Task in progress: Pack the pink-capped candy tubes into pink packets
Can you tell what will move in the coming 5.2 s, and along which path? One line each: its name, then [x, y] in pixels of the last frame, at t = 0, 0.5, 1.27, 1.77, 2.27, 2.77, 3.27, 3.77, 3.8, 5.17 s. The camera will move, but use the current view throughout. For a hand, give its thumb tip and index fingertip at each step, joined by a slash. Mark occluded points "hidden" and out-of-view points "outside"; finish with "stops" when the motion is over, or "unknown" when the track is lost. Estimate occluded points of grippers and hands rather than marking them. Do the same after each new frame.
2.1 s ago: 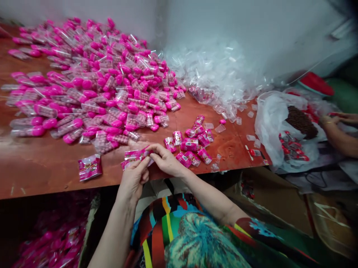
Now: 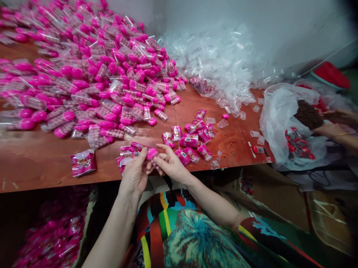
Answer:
pink printed packet: [139, 148] [145, 147] [187, 137] [190, 107] stops
pink printed packet: [124, 162] [124, 162] [124, 162] [123, 164] [123, 160] [140, 159] [140, 152] [131, 152] [130, 152] [138, 154]
pink-capped candy tube: [161, 115] [161, 115] [161, 115] [161, 115] [161, 115] [161, 115] [161, 115] [158, 119] [160, 121] [153, 160]
left hand: [149, 147]/[150, 157] [155, 152]/[155, 166] [150, 159]/[154, 160] [127, 162]/[129, 161] [138, 159]/[136, 164] [150, 157]/[145, 166] [143, 151]/[136, 161] [137, 151]/[131, 160] [136, 151]/[130, 159] [141, 154]/[140, 162]
right hand: [152, 158]/[154, 147] [157, 160]/[155, 151] [181, 141]/[170, 141] [127, 155]/[127, 153] [137, 157]/[134, 149] [148, 154]/[142, 149] [159, 134]/[153, 130] [159, 124]/[158, 123] [159, 127]/[158, 127] [155, 164]/[153, 151]

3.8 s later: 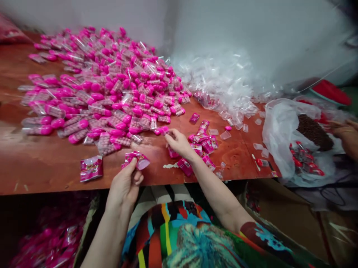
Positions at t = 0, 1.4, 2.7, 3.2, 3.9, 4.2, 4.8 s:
pink printed packet: [139, 159] [147, 162] [147, 166] [148, 164] [153, 163] [153, 163] [154, 172]
pink-capped candy tube: [166, 131] [159, 168] [158, 170] [158, 170] [162, 169] [161, 171] [164, 179]
left hand: [143, 158]/[137, 167] [148, 162]/[146, 170] [151, 165]/[148, 173] [155, 163]/[158, 174] [162, 166]/[162, 179] [163, 167]/[160, 180] [148, 165]/[146, 166]
right hand: [165, 136]/[164, 137] [161, 173]/[159, 160] [161, 171]/[157, 164] [160, 175]/[158, 164] [162, 174]/[160, 162] [160, 174]/[157, 165] [165, 179]/[160, 171]

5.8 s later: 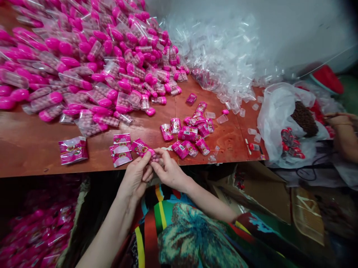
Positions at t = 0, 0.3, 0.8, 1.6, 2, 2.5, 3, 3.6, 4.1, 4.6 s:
pink printed packet: [141, 147] [145, 149] [148, 149] [181, 109] stops
pink printed packet: [121, 155] [121, 155] [121, 155] [121, 155] [119, 152] [125, 141] [132, 137] [131, 135] [131, 137] [134, 138]
pink-capped candy tube: [159, 100] [159, 100] [159, 100] [159, 100] [159, 100] [159, 100] [159, 100] [149, 101] [151, 140] [148, 144]
left hand: [154, 152]/[153, 161] [155, 154]/[157, 163] [155, 154]/[155, 163] [125, 157]/[130, 159] [122, 154]/[122, 156] [136, 147]/[133, 156] [140, 135]/[137, 145] [136, 135]/[128, 146] [135, 139]/[127, 146] [143, 140]/[141, 148]
right hand: [151, 165]/[151, 153] [154, 158]/[153, 153] [157, 158]/[154, 152] [139, 144]/[134, 139] [123, 140]/[121, 139] [134, 141]/[130, 134] [138, 135]/[132, 135] [142, 105]/[146, 107] [150, 140]/[151, 141] [147, 148]/[150, 147]

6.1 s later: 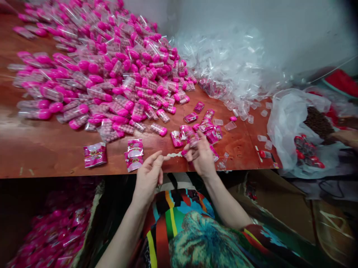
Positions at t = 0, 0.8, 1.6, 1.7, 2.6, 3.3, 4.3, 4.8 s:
pink printed packet: [191, 141] [182, 119] stops
pink printed packet: [134, 161] [130, 159] [140, 154] [140, 152] [142, 147] [150, 148] [157, 148] [165, 150]
pink-capped candy tube: [159, 130] [159, 130] [157, 130] [158, 129] [162, 154] [163, 156] [165, 159] hidden
left hand: [163, 157]/[162, 153] [136, 155]/[133, 155] [149, 151]/[140, 161] [148, 149]/[140, 158] [149, 144]/[142, 153] [153, 147]/[151, 153] [163, 154]/[160, 160] [170, 155]/[168, 162]
right hand: [199, 139]/[193, 134] [138, 148]/[134, 147] [162, 134]/[153, 131] [162, 128]/[152, 125] [161, 162]/[162, 167] [163, 163]/[164, 169] [167, 161]/[166, 169] [169, 158]/[170, 164]

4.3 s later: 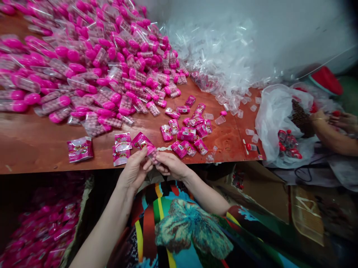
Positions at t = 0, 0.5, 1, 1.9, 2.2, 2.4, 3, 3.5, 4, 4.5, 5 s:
pink printed packet: [141, 141] [149, 145] [158, 142] [169, 133] [178, 119] stops
pink printed packet: [121, 156] [121, 156] [121, 156] [121, 156] [121, 156] [120, 150] [124, 137] [126, 133] [132, 139] [142, 143] [149, 149]
pink-capped candy tube: hidden hidden hidden hidden hidden hidden hidden hidden [155, 111] [158, 139] [162, 143]
left hand: [150, 148]/[149, 154] [157, 149]/[157, 156] [160, 146]/[153, 135] [173, 138]/[164, 125] [134, 148]/[135, 142] [129, 158]/[129, 151] [133, 140]/[133, 146] [136, 135]/[133, 142] [142, 141]/[138, 147] [149, 148]/[148, 152] [155, 149]/[152, 155]
right hand: [155, 155]/[155, 163] [157, 152]/[159, 158] [165, 147]/[163, 154] [180, 144]/[172, 147] [146, 145]/[141, 147] [123, 141]/[125, 139] [137, 138]/[132, 136] [159, 118]/[163, 120] [152, 114]/[152, 112] [147, 147]/[152, 139] [152, 148]/[157, 141]

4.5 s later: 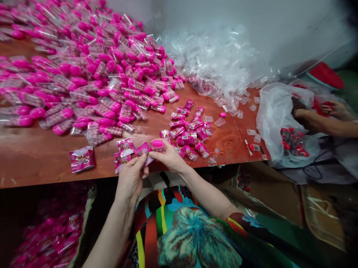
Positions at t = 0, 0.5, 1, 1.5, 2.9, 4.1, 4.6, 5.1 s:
pink printed packet: [142, 150] [149, 156] [142, 155] [144, 154] [146, 152] [152, 154] [160, 149] hidden
pink-capped candy tube: [158, 145] [162, 148] [163, 154] [156, 159] [156, 161] hidden hidden hidden
left hand: [149, 154]/[149, 159] [155, 156]/[153, 161] [144, 154]/[139, 161] [146, 154]/[147, 161] [153, 156]/[154, 160] [159, 160]/[161, 172] [160, 157]/[163, 161] [129, 153]/[129, 147]
right hand: [147, 153]/[152, 145] [152, 155]/[157, 147] [161, 154]/[161, 154] [153, 162]/[155, 153] [154, 165]/[155, 150] [157, 164]/[156, 149] [166, 157]/[166, 143] [140, 131]/[137, 128]

